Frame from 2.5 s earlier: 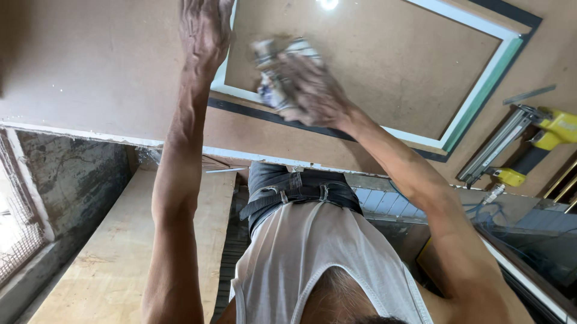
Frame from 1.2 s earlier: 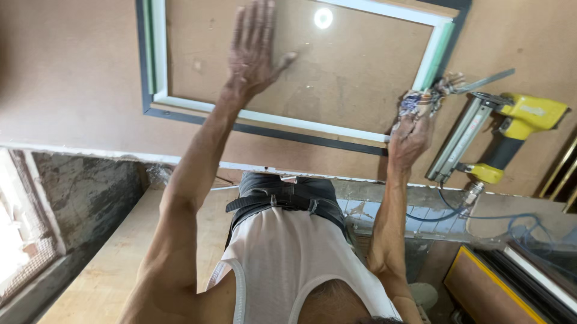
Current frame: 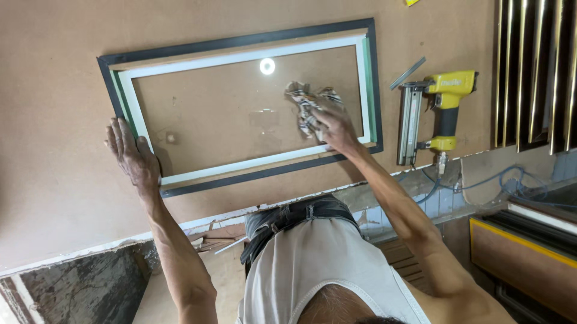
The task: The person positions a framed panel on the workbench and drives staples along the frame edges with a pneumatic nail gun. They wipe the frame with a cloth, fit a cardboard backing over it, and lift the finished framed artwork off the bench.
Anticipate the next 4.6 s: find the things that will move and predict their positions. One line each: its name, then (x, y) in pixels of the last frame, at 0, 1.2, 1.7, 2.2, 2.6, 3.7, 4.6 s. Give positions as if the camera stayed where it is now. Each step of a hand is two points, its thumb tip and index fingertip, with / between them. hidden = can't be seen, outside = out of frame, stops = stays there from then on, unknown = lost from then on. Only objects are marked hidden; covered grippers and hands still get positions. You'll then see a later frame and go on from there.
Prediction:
dark picture frame with glass and white mat: (248, 110) (257, 107) (257, 107) (257, 107) (257, 107) (257, 107) (257, 130)
plaid cloth: (311, 108) (428, 37) stops
backing board with black and gold artwork: hidden outside outside outside (251, 41) (271, 96) (258, 124)
right hand: (318, 119)/(305, 105) outside outside outside (380, 11)/outside (372, 108)/(379, 80) (376, 116)/(387, 92)

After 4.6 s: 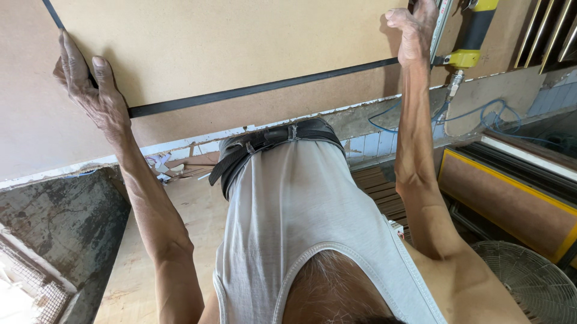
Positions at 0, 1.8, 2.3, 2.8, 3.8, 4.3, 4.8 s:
dark picture frame with glass and white mat: (239, 22) outside (220, 6) (223, 8) (243, 15) stops
backing board with black and gold artwork: (239, 22) outside (222, 2) (229, 6) (243, 15) stops
yellow pneumatic nail gun: (467, 27) (467, 27) (467, 27) (467, 27) (470, 37) (437, 80) (439, 70)
left hand: (103, 59)/(69, 37) (262, 92)/(244, 34) outside unknown
right hand: (390, 16)/outside outside (365, 75)/(393, 40) (364, 72)/(380, 47) (441, 86)/(445, 69) (436, 112)/(442, 85) (446, 103)/(453, 72)

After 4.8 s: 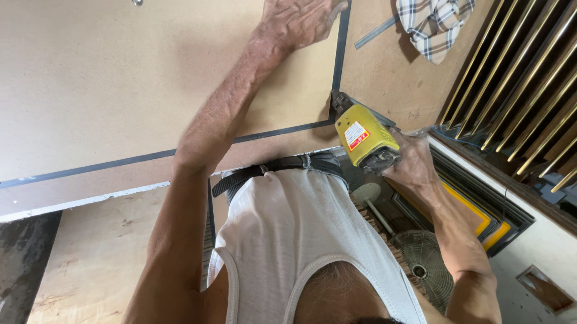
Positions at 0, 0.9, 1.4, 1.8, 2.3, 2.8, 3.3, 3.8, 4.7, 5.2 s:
dark picture frame with glass and white mat: (162, 63) (162, 63) (141, 48) (140, 46) (132, 49) (85, 54) (94, 56) (32, 51) outside outside
backing board with black and gold artwork: (162, 63) (162, 63) (141, 48) (140, 48) (132, 53) (85, 54) (94, 56) (32, 51) outside outside
yellow pneumatic nail gun: (365, 135) (395, 59) (393, 29) (379, 8) (387, 15) outside outside outside outside outside
left hand: (326, 16)/(338, 10) outside outside outside outside outside outside outside (15, 45)/outside (21, 44)/outside
right hand: (375, 153)/(383, 126) (396, 90)/(403, 72) (379, 57)/(381, 26) (372, 22)/outside (379, 30)/(383, 1) (273, 40)/outside (256, 48)/(253, 6) (84, 13)/outside (2, 52)/outside outside

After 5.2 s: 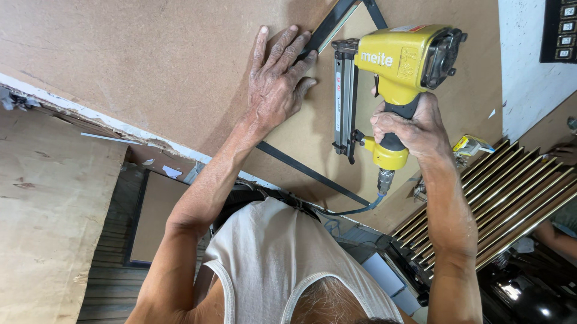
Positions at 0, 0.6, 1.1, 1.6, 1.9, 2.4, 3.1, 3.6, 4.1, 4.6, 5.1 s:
dark picture frame with glass and white mat: (356, 108) (342, 123) (342, 124) (365, 158) (360, 160) stops
backing board with black and gold artwork: (356, 108) (342, 123) (342, 124) (365, 158) (360, 160) stops
yellow pneumatic nail gun: (395, 88) (350, 136) (351, 153) (314, 197) (321, 197) (326, 195) (349, 228) (347, 226) (371, 241) (373, 238) (378, 238)
left hand: (314, 87)/(315, 56) (277, 128)/(272, 108) (279, 124)/(273, 101) (271, 145)/(300, 115) (270, 140)/(296, 117) (276, 146)/(300, 123) (308, 175)/(348, 156) (304, 179)/(345, 160) (324, 190)/(359, 171) (335, 192)/(364, 181) (338, 193)/(363, 180)
right hand: (378, 120)/(376, 94) (336, 169)/(334, 141) (336, 192)/(335, 164) (312, 221)/(316, 216) (305, 224)/(310, 208) (308, 221)/(314, 200) (332, 244)/(339, 230) (334, 247)/(339, 230) (359, 255)/(364, 242) (362, 252)/(366, 238) (369, 252)/(372, 237)

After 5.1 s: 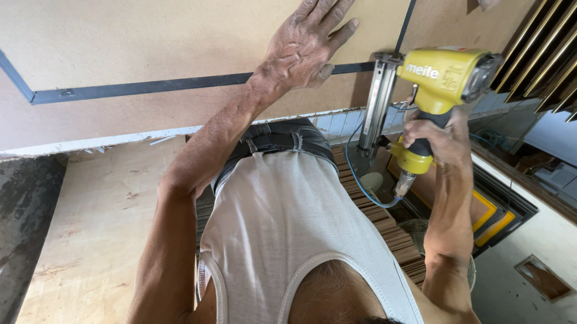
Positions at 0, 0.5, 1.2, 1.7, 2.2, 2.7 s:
dark picture frame with glass and white mat: (212, 18) (212, 18) (298, 58) (426, 49) outside outside
backing board with black and gold artwork: (212, 18) (212, 18) (294, 75) (426, 49) outside outside
yellow pneumatic nail gun: (431, 97) (451, 38) hidden hidden (508, 64) (508, 64)
left hand: (330, 67)/(351, 20) outside outside (197, 6)/(219, 2) outside outside
right hand: (412, 127)/(413, 102) (455, 51)/(474, 35) (512, 88)/(543, 57) (446, 197)/(454, 185) outside outside

